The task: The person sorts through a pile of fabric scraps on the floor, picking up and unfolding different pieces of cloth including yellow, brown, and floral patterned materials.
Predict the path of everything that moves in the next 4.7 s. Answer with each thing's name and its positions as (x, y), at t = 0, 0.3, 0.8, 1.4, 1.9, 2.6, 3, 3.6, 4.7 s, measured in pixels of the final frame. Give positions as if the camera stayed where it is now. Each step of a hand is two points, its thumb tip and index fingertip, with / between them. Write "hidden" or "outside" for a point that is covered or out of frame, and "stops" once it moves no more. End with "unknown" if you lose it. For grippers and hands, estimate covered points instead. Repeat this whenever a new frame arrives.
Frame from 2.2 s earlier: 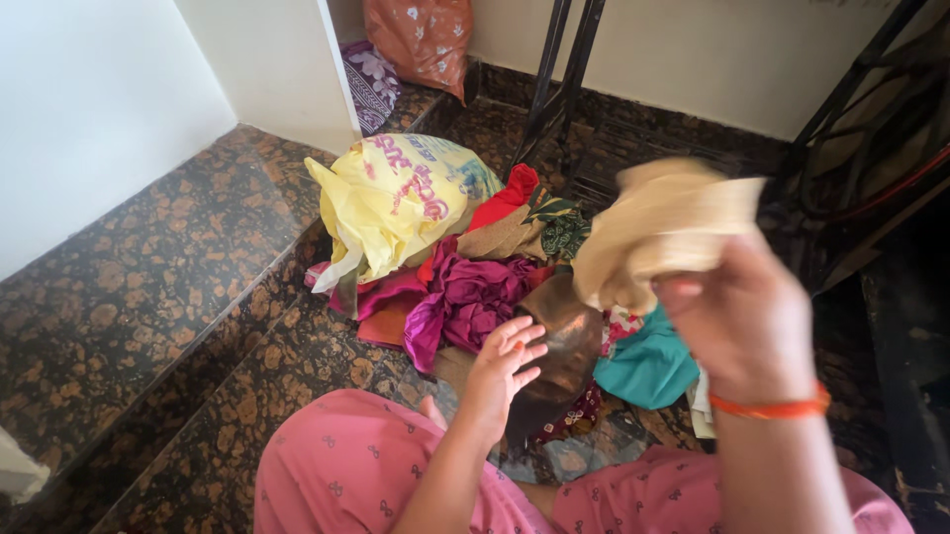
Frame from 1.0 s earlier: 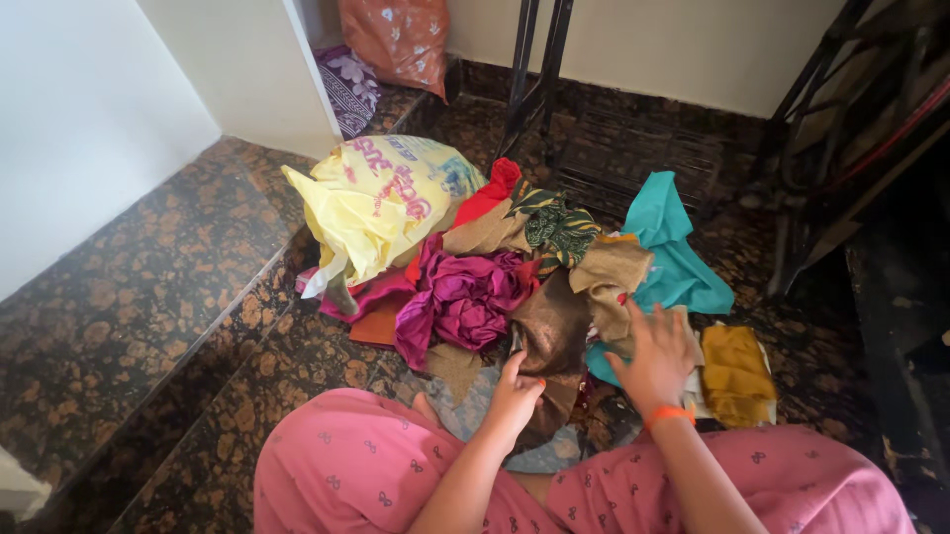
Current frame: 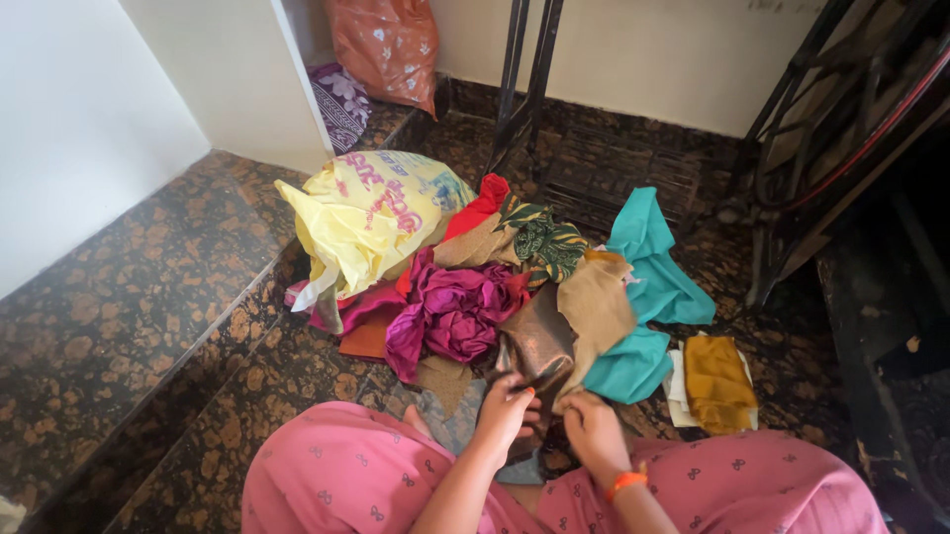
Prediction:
beige dotted fabric strip: (597, 316) (594, 353) (551, 349) (579, 412) (562, 401) (558, 410) (561, 416) (562, 407) (728, 351)
left hand: (530, 392)/(524, 381) (542, 394)/(554, 390) (488, 357)/(488, 318) (563, 425)/(557, 394) (542, 396)/(543, 397) (535, 397)/(540, 402) (523, 388)/(535, 381) (534, 374)/(546, 370) (722, 412)/(709, 343)
right hand: (571, 410)/(563, 406) (514, 459)/(503, 467) (593, 417)/(590, 408) (576, 389)/(567, 378) (577, 402)/(568, 392) (570, 404)/(562, 395) (581, 404)/(585, 373) (553, 399)/(566, 373) (729, 278)/(720, 262)

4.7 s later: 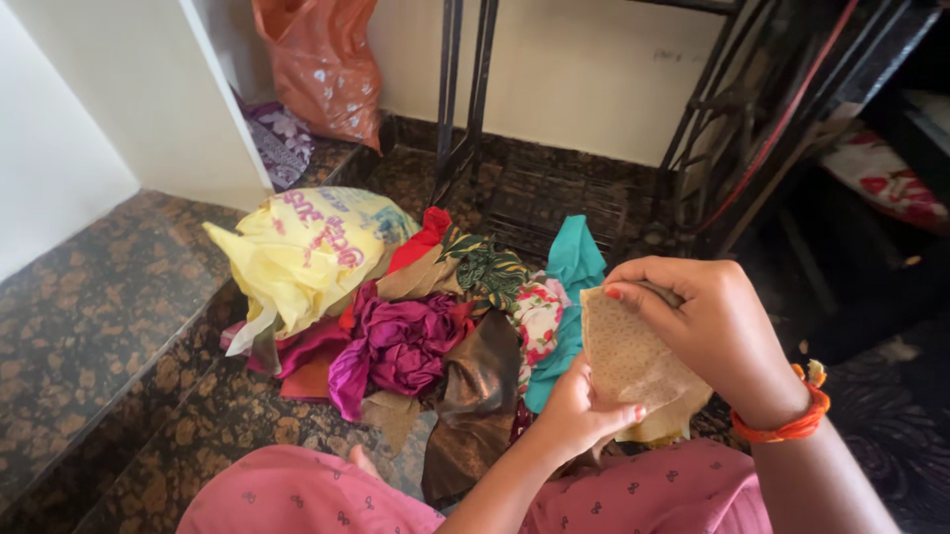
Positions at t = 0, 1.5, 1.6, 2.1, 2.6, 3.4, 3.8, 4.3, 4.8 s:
beige dotted fabric strip: (635, 356) (528, 321) (498, 356) (487, 395) (499, 373) (488, 390) (498, 426) (492, 393) (497, 375)
left hand: (640, 413)/(626, 352) (436, 382)/(446, 375) (451, 389)/(462, 382) (481, 401)/(445, 359) (504, 425)/(503, 402) (486, 396)/(493, 401) (496, 409)/(502, 401) (515, 430)/(513, 415) (445, 401)/(445, 386)
right hand: (620, 291)/(615, 278) (564, 270)/(559, 270) (526, 282)/(522, 281) (448, 339)/(444, 342) (478, 305)/(474, 308) (522, 348)/(535, 358) (519, 385)/(503, 399) (504, 351)/(489, 350) (545, 339)/(523, 352)

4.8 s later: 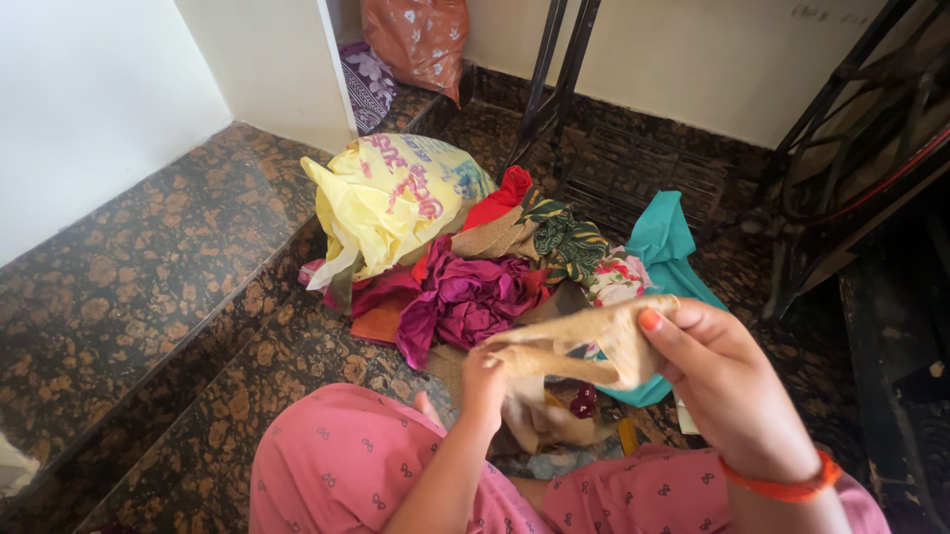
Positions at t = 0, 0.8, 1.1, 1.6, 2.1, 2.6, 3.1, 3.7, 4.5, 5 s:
beige dotted fabric strip: (572, 349) (543, 309) (522, 388) (605, 320) (604, 326) (617, 290) (641, 279) (664, 323) (548, 420) (518, 382)
left hand: (506, 365)/(506, 351) (416, 282)/(409, 268) (451, 302)/(451, 285) (557, 449)/(554, 442) (586, 420)/(585, 377) (575, 399)/(562, 391) (561, 347)/(558, 345) (599, 409)/(585, 396) (594, 383)/(587, 369) (487, 297)/(497, 290)
right hand: (649, 321)/(620, 330) (668, 363)/(655, 370) (660, 362)/(647, 371) (668, 230)/(643, 224) (650, 230)/(626, 222) (714, 214)/(685, 205) (804, 219)/(760, 215) (769, 257)/(738, 268) (514, 526)/(498, 514) (599, 433)/(590, 420)

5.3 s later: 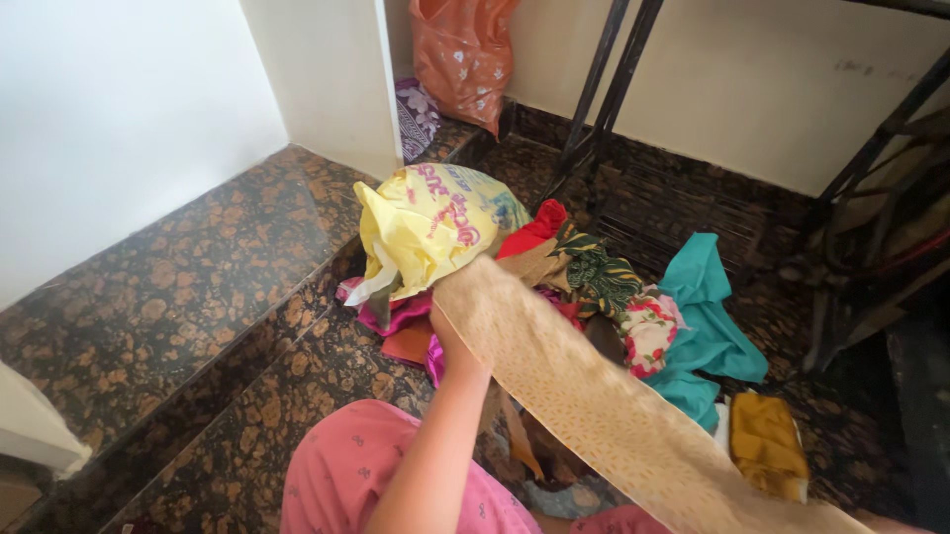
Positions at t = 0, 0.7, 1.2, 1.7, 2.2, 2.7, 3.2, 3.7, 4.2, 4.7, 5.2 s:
beige dotted fabric strip: (586, 393) (557, 339) (598, 367) (591, 361) (616, 421) (582, 408) (544, 430) (573, 426) (585, 432) (598, 443) (595, 439)
left hand: (461, 281)/(474, 271) (554, 329)/(550, 308) (595, 344)/(598, 322) (574, 312)/(572, 282) (534, 353)/(535, 350) (532, 374)/(594, 381) (486, 367)/(561, 351) (499, 372)/(584, 359) (502, 379)/(590, 373) (523, 381)/(610, 390) (513, 374)/(605, 374)
right hand: (654, 481)/(648, 471) (621, 389)/(627, 345) (589, 404)/(587, 353) (589, 429)/(576, 405) (653, 380)/(625, 373) (579, 432)/(562, 414) (544, 495)/(518, 470) (619, 410)/(586, 395) (617, 423)/(629, 433) (615, 420)/(636, 377) (627, 431)/(641, 413)

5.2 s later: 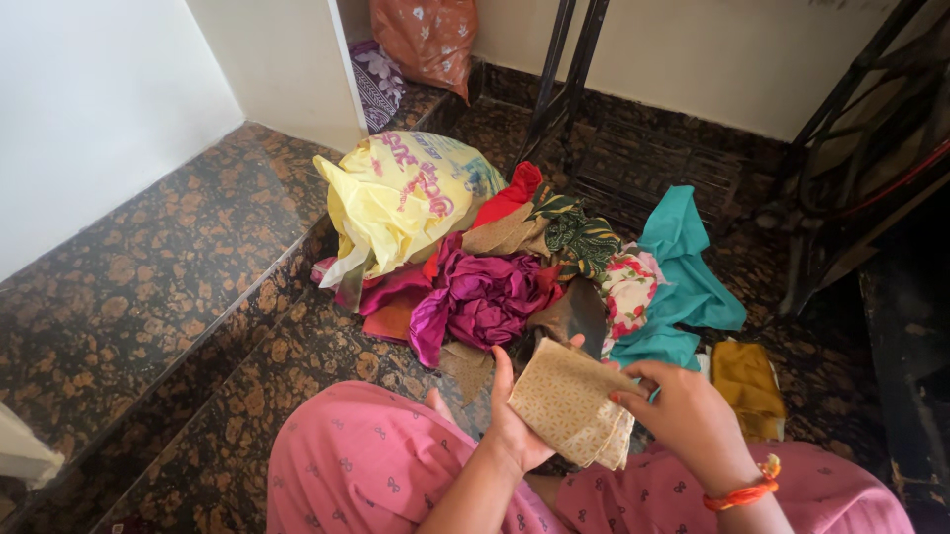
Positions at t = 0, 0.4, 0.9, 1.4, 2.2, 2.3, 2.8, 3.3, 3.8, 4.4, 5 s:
beige dotted fabric strip: (573, 403) (589, 420) (553, 379) (565, 384) (778, 381) (778, 360) (766, 370) stops
shiny brown patterned cloth: (573, 316) (573, 316) (573, 316) (573, 316) (573, 316) (573, 316) (573, 316) (573, 316) (564, 364) (528, 342) (517, 341)
left hand: (491, 345)/(583, 337) (506, 348)/(596, 348) (495, 358)/(567, 347) (496, 347)/(576, 334) (511, 369)/(531, 375) (511, 371)/(528, 376) (521, 376)/(522, 376) (514, 380)/(514, 372) (517, 356)/(525, 351) (499, 347)/(504, 334) (476, 351)/(498, 347)
right hand: (608, 392)/(621, 373) (591, 394)/(603, 382) (569, 409)/(559, 393) (564, 393)/(585, 351) (760, 365)/(760, 364) (768, 363)/(768, 362) (721, 398)/(729, 387) (592, 360)/(616, 341) (563, 360)/(559, 328) (535, 448)/(533, 407) (547, 393)/(557, 326)

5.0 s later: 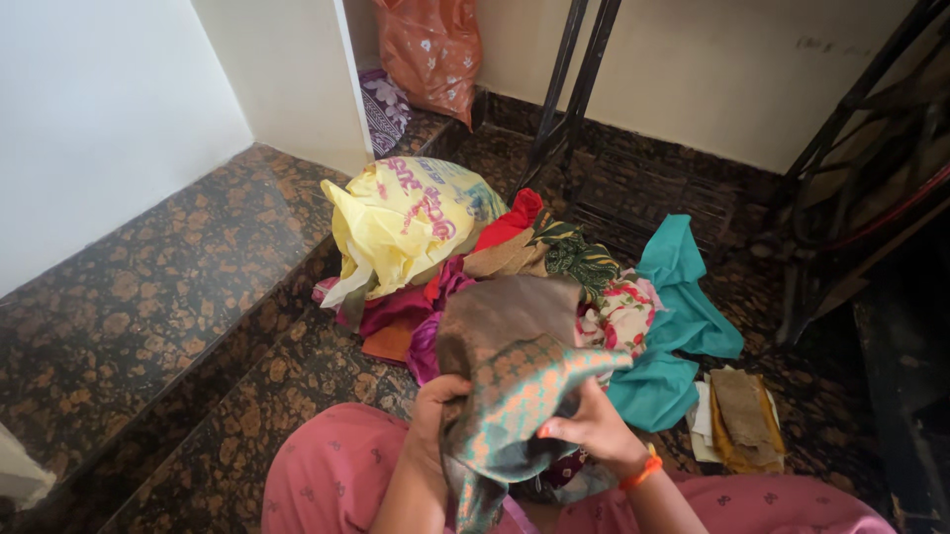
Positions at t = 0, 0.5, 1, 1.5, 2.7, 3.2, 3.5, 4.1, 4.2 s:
shiny brown patterned cloth: (512, 378) (560, 409) (594, 367) (589, 383) (572, 392) (566, 380) (601, 371) (609, 372) (608, 357)
left hand: (473, 380)/(495, 376) (480, 391)/(493, 350) (468, 321)/(449, 324) (483, 379)/(456, 353) (488, 368)/(488, 330) (490, 357)/(471, 331) (505, 417)/(477, 385) (468, 325)/(475, 330) (455, 301)/(463, 309)
right hand: (543, 424)/(553, 356) (682, 468)/(688, 440) (654, 299)/(687, 265) (708, 396)/(747, 397) (597, 336)/(615, 285) (631, 331)/(641, 311) (667, 318)/(666, 313) (685, 347)/(673, 307) (697, 341)/(683, 304)

